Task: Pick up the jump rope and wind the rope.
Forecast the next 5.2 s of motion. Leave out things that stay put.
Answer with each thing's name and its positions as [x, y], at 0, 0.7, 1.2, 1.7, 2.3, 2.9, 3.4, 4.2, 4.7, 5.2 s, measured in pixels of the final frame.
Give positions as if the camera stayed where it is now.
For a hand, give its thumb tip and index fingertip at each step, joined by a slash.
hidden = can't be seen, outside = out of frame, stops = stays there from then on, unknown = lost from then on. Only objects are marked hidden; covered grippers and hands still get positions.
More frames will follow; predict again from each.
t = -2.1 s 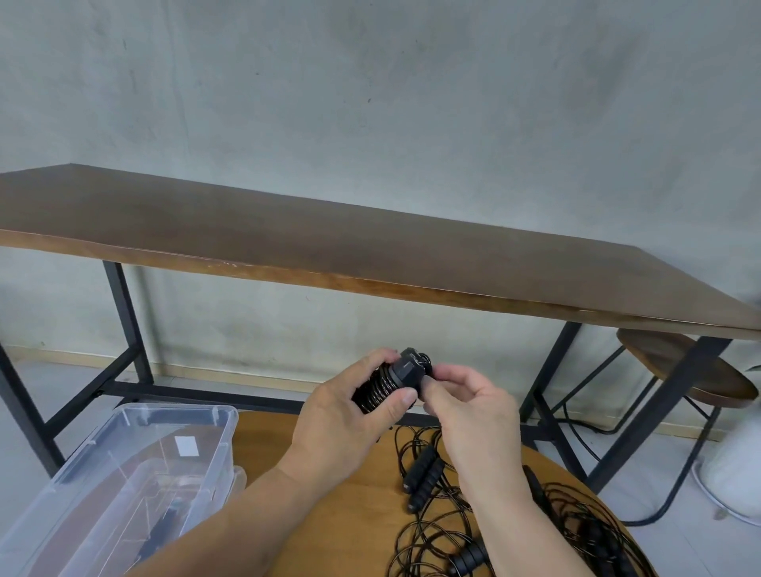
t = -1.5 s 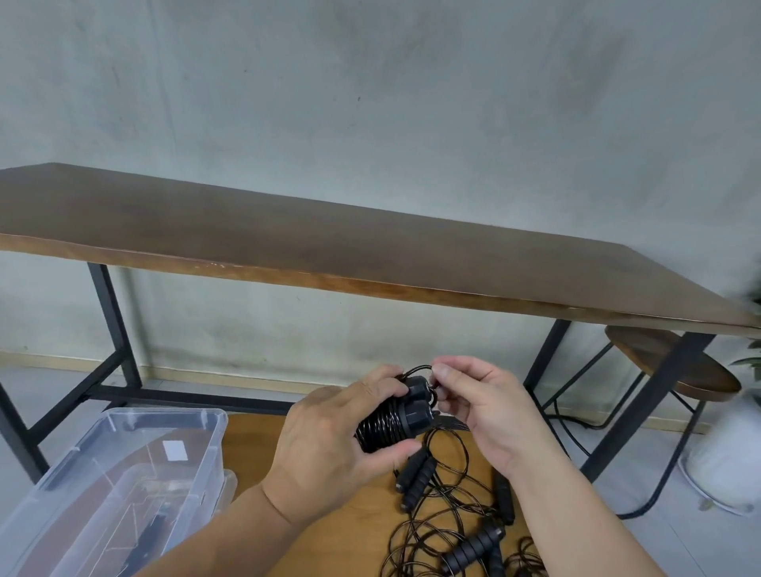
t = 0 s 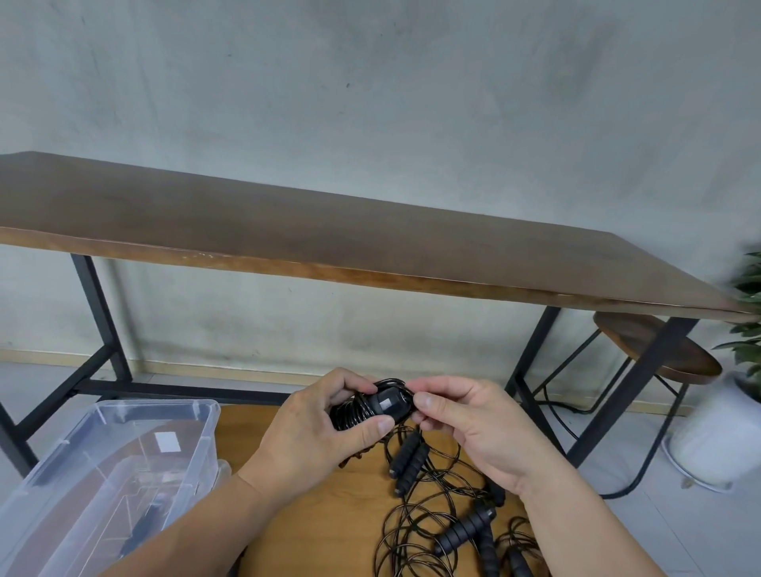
black jump rope with foam handles: [369, 412] [372, 412] [373, 423] [377, 416] [365, 437] [364, 439] [368, 448] [388, 412] [387, 456] [384, 455]
left hand: [393, 424]/[377, 385] [401, 432]/[384, 394] [395, 414]/[382, 392] [395, 403]/[382, 384] [388, 409]/[380, 397] [395, 392]/[388, 392] [391, 398]/[392, 387] [416, 427]/[407, 380] [421, 422]/[413, 382] [416, 408]/[427, 393]
right hand: [416, 403]/[404, 387] [421, 399]/[419, 365] [429, 402]/[409, 383] [409, 401]/[406, 385] [416, 407]/[409, 386] [425, 391]/[429, 390] [403, 406]/[407, 428] [422, 392]/[396, 404] [417, 408]/[423, 444] [424, 402]/[418, 398]

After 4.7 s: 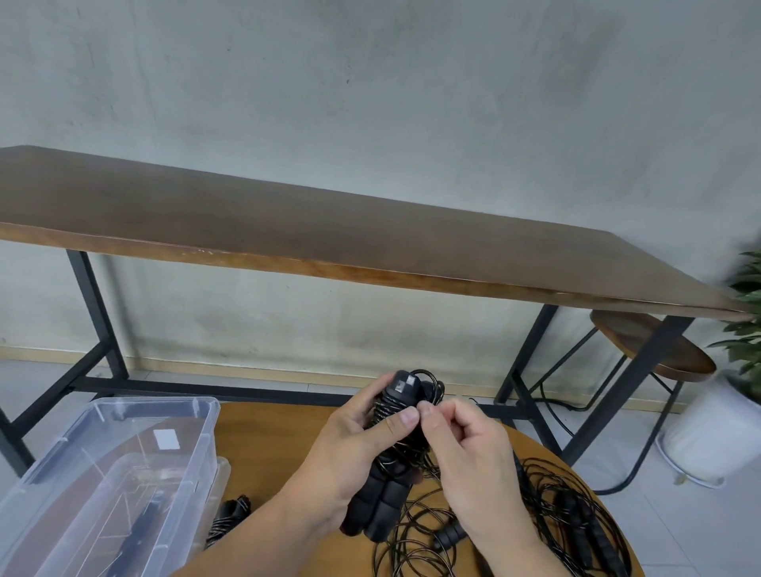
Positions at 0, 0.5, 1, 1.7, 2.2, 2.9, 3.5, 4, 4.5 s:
black jump rope with foam handles: [392, 452] [391, 452] [393, 441] [396, 401] [406, 404] [412, 398] [390, 437] [368, 523] [297, 538]
left hand: [426, 419]/[418, 379] [422, 405]/[431, 390] [420, 401]/[422, 371] [422, 417]/[413, 366] [429, 418]/[420, 369] [434, 408]/[418, 353] [370, 394]/[385, 402] [357, 484]/[354, 478] [275, 512]/[288, 499]
right hand: [422, 405]/[428, 441] [430, 399]/[424, 395] [438, 371]/[426, 380] [439, 383]/[433, 406] [425, 404]/[411, 396] [431, 403]/[426, 396] [429, 400]/[411, 403] [383, 460]/[370, 488] [301, 508]/[307, 509]

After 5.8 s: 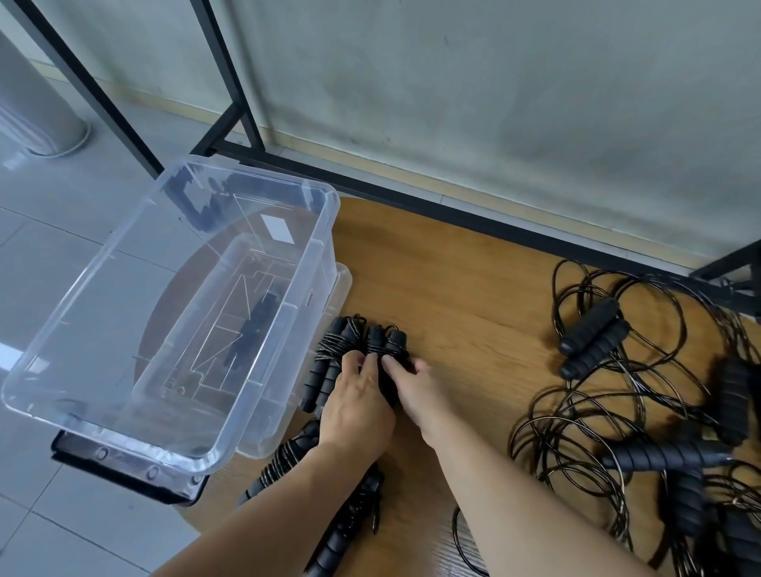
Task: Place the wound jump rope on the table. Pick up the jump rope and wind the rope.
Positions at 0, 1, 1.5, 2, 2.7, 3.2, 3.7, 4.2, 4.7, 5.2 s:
black jump rope with foam handles: [593, 338] [593, 338] [604, 340] [607, 344] [597, 353] outside hidden hidden hidden hidden
left hand: [372, 387]/[378, 353] [609, 383]/[605, 386] [604, 316]/[584, 307] [605, 332]/[604, 334] [596, 323]/[600, 344] outside unknown
right hand: [386, 352]/[399, 355] [703, 443]/[678, 452] [624, 332]/[611, 355] [629, 326]/[625, 355] [665, 313]/[646, 341] outside unknown

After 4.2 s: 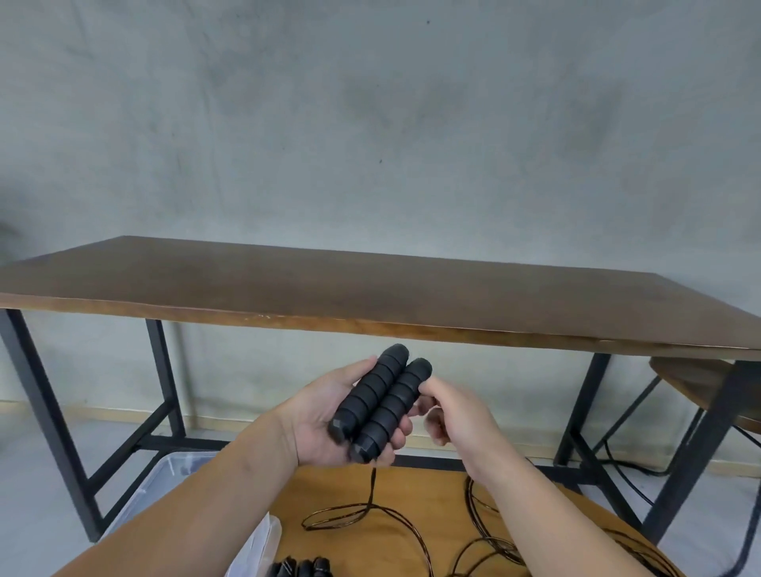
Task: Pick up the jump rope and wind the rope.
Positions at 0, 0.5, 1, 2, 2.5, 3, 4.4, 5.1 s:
black jump rope with foam handles: [382, 402] [410, 317] [420, 217] [404, 343] [398, 361] [410, 379] [402, 363] [428, 423]
left hand: [385, 358]/[418, 414] [418, 270]/[449, 322] [430, 176]/[447, 221] [411, 310]/[437, 334] [420, 351]/[409, 372] [422, 392]/[416, 379] [406, 388]/[410, 365] [414, 425]/[408, 406]
right hand: [420, 383]/[416, 407] [441, 303]/[422, 321] [469, 220]/[443, 239] [409, 381]/[397, 388] [414, 397]/[421, 419] [432, 377]/[437, 402] [411, 389]/[397, 417] [415, 402]/[427, 401]

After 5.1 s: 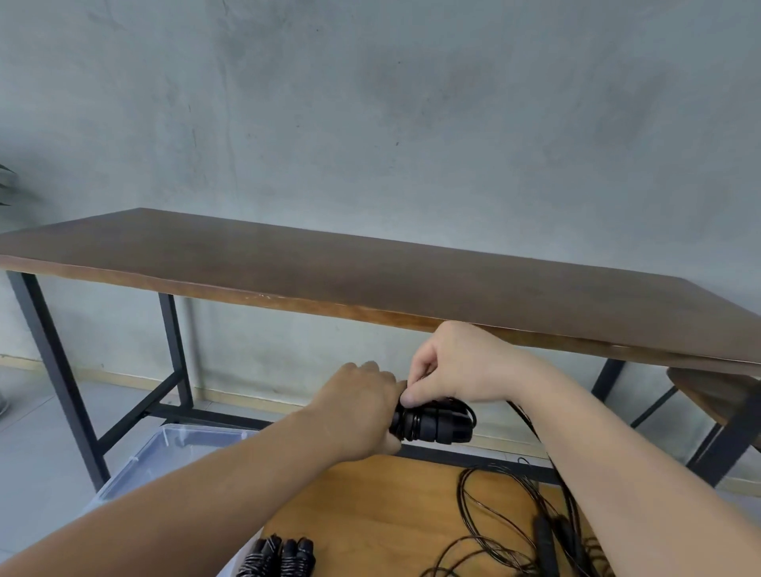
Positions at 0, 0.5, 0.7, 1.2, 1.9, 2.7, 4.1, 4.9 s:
black jump rope with foam handles: [410, 422] [418, 416] [412, 419] [401, 368] [420, 439] [426, 391] [428, 428] [399, 399]
left hand: [398, 421]/[393, 401] [400, 433]/[418, 388] [395, 442]/[421, 393] [377, 383]/[381, 378] [393, 414]/[414, 396] [412, 403]/[418, 398] [451, 483]/[440, 419] [399, 411]/[398, 388]
right hand: [397, 399]/[411, 399] [406, 379]/[414, 382] [408, 382]/[403, 391] [396, 400]/[384, 423] [402, 414]/[414, 413] [426, 411]/[418, 419] [436, 398]/[432, 404] [409, 434]/[423, 465]

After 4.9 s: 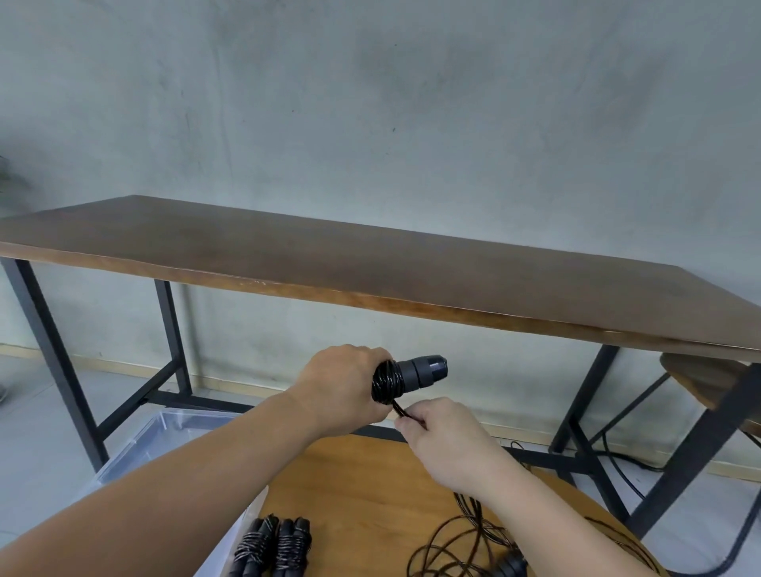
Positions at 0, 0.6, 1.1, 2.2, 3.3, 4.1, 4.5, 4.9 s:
black jump rope with foam handles: [390, 379] [393, 413] [400, 435] [396, 389] [403, 400] [389, 400] [407, 440] [411, 450]
left hand: [390, 391]/[390, 369] [380, 414]/[406, 388] [404, 482]/[414, 430] [395, 415]/[394, 377] [429, 400]/[432, 388] [401, 416]/[404, 375] [421, 473]/[419, 419] [443, 455]/[442, 445]
right hand: [400, 413]/[413, 443] [410, 415]/[413, 413] [409, 419]/[416, 406] [410, 428]/[424, 460] [416, 376]/[407, 384] [404, 444]/[422, 471] [425, 430]/[427, 428] [430, 408]/[429, 412]

